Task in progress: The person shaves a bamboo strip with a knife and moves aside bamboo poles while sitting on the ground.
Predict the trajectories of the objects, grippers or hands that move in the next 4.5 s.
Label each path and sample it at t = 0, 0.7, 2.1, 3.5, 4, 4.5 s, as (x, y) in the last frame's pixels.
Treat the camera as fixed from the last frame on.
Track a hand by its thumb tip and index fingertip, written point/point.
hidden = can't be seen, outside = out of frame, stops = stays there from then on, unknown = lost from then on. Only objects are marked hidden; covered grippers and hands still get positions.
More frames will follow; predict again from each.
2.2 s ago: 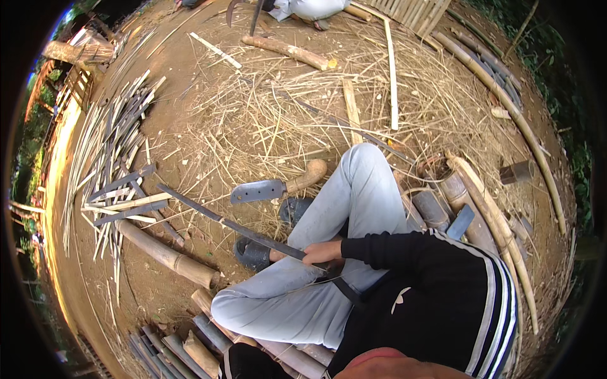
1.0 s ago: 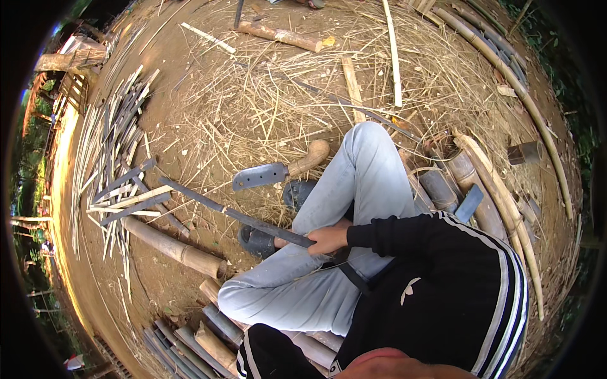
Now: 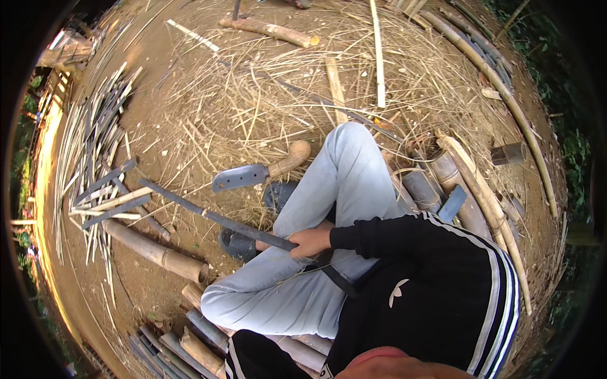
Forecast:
thick pinkish-brown bamboo pole: (301, 353) (301, 353) (301, 353) outside outside outside
left hand: (199, 268)/(199, 262) (203, 266)/(206, 262) (248, 245)/(254, 247) (212, 359)/(224, 368) outside outside
right hand: (292, 254)/(296, 250) (289, 256)/(294, 254) (297, 238)/(296, 238) (298, 228)/(300, 228) (297, 233)/(300, 234) (299, 239)/(301, 240)

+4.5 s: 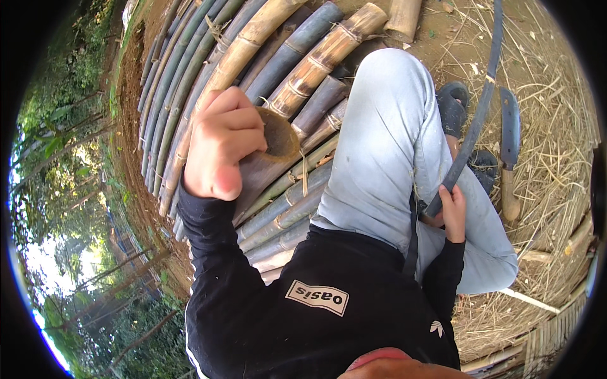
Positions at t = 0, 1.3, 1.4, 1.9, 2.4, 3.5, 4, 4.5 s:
long flat bamboo strip: (481, 114) (488, 100) (501, 100) (505, 99) (519, 84) (452, 65) (468, 126) (468, 119)
thick pinkish-brown bamboo pole: (253, 175) (271, 141) stops
left hand: (251, 189)/(254, 145) (418, 81)/(412, 80) (430, 87)/(423, 82) (426, 84)/(419, 80) (432, 84)/(429, 80) (444, 42)/(449, 46) (428, 27)/(428, 38) (431, 36)/(422, 38)
right hand: (442, 187)/(439, 187) (443, 188)/(448, 185) (452, 194)/(451, 192) (463, 193)/(457, 180) (451, 238)/(440, 229) (459, 231)/(467, 226) (458, 257)/(469, 255) (454, 258)/(468, 255)

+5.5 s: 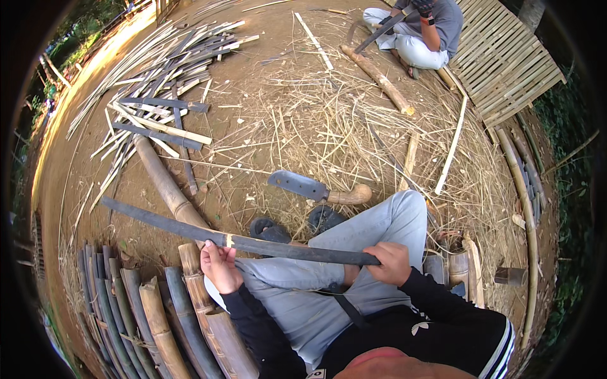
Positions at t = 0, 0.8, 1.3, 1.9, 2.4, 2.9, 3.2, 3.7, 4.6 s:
long flat bamboo strip: (251, 244) (208, 205) (160, 230) (156, 248) (137, 235) (112, 234) (115, 241) (144, 291) (144, 296)
wooden-handled knife with holed blade: (321, 191) (321, 191) (321, 191) (315, 191) (306, 187) (244, 218) (229, 247) (240, 258) (262, 243)
left hand: (206, 243)/(214, 246) (185, 205)/(204, 193) (161, 230)/(176, 230) (185, 223)/(197, 216) (218, 208)/(223, 204) (231, 211)/(232, 210) (236, 211)/(232, 212) (244, 217)/(241, 221) (240, 228)/(236, 219)
right hand: (371, 260)/(369, 252) (324, 279)/(317, 283) (274, 263)/(286, 265) (324, 203)/(330, 192) (321, 197)/(324, 189) (297, 260)/(288, 238) (277, 282)/(274, 255) (289, 285)/(285, 263) (293, 254)/(284, 273)

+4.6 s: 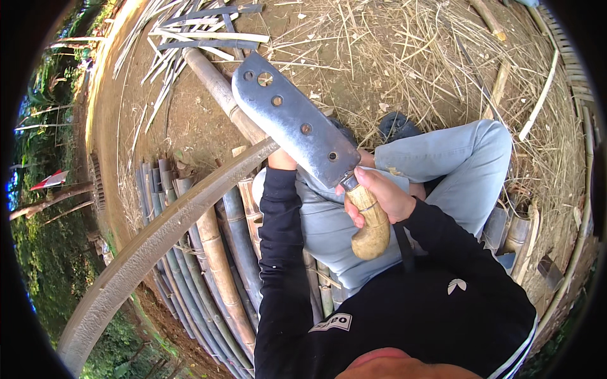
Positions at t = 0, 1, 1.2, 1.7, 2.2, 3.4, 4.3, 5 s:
long flat bamboo strip: (185, 210) (237, 169) (290, 171) (262, 119) (242, 114) (365, 164) (370, 170) (372, 178)
wooden-handled knife with holed blade: (318, 152) (333, 159) (341, 179) (429, 158) (545, 156) (375, 180) (377, 183) (383, 136)
left hand: (298, 130)/(295, 119) (355, 131)/(357, 114) (407, 139)/(408, 129) (271, 120)/(266, 111) (240, 84)/(250, 81) (359, 189)/(366, 203) (363, 183)/(373, 198) (364, 179)/(375, 199)
right hand: (355, 169)/(340, 191) (368, 168)/(353, 179) (372, 181)/(363, 191) (451, 200)/(438, 178) (509, 206)/(518, 167) (415, 164)/(416, 156) (422, 171)/(424, 163) (423, 132)/(425, 127)

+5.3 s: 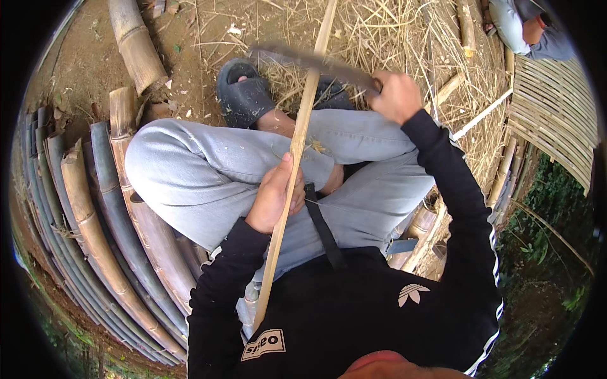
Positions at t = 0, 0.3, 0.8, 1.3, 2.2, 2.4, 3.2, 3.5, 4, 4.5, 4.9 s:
long flat bamboo strip: (297, 150) (294, 158) (294, 163) (283, 154) (278, 154) (269, 163) (254, 160) (253, 165) (247, 158) (250, 158) (259, 168)
wooden-handled knife with holed blade: (341, 73) (315, 126) (351, 68) (330, 88) (328, 78) (303, 127) (326, 72) (333, 64) (324, 69) (362, 50) (355, 50)
left hand: (285, 153)/(295, 182) (283, 161)/(291, 190) (270, 212)/(279, 241) (260, 233)/(271, 262) (259, 233)/(273, 261) (257, 251)/(273, 276) (239, 263)/(257, 288) (240, 265)/(256, 290) (238, 267)/(251, 292) (242, 270)/(247, 286) (248, 262)/(262, 281)
right hand: (372, 99)/(375, 93) (357, 121)/(360, 113) (381, 89)/(382, 84) (359, 99)/(359, 91) (352, 95)/(352, 87) (337, 123)/(336, 114) (344, 87)/(343, 79) (348, 81)/(350, 75) (344, 79)/(345, 74) (360, 58)/(361, 59) (353, 65)/(355, 63)

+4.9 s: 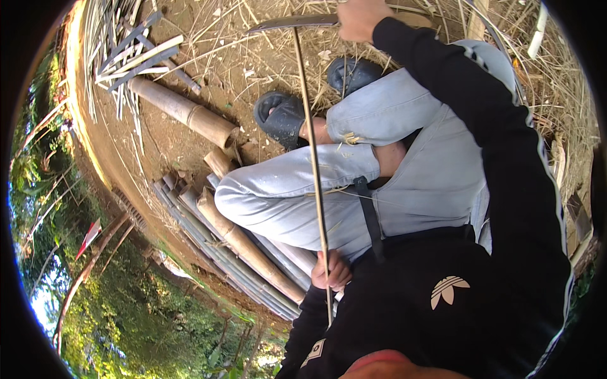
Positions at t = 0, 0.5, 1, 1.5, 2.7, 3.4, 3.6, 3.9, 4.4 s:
long flat bamboo strip: (316, 175) (320, 172) (319, 173) (320, 167) (321, 164) (321, 160) (319, 161) (317, 160) (303, 174)
wooden-handled knife with holed blade: (332, 20) (320, 90) (320, 139) (310, 92) (311, 89) (311, 52) (311, 78) (312, 58) (317, 35)
left hand: (319, 253)/(330, 268) (327, 256)/(343, 259) (326, 254)/(341, 261) (325, 252)/(339, 260) (329, 250)/(342, 258) (329, 247)/(340, 257) (328, 249)/(339, 259) (326, 248)/(336, 259) (304, 245)/(310, 261)
right hand: (343, 35)/(347, 29) (348, 83)/(347, 75) (353, 120)/(345, 111) (344, 86)/(339, 79) (338, 76)/(336, 67) (335, 55)/(333, 48) (336, 67)/(334, 61) (337, 54)/(336, 46) (341, 35)/(343, 28)

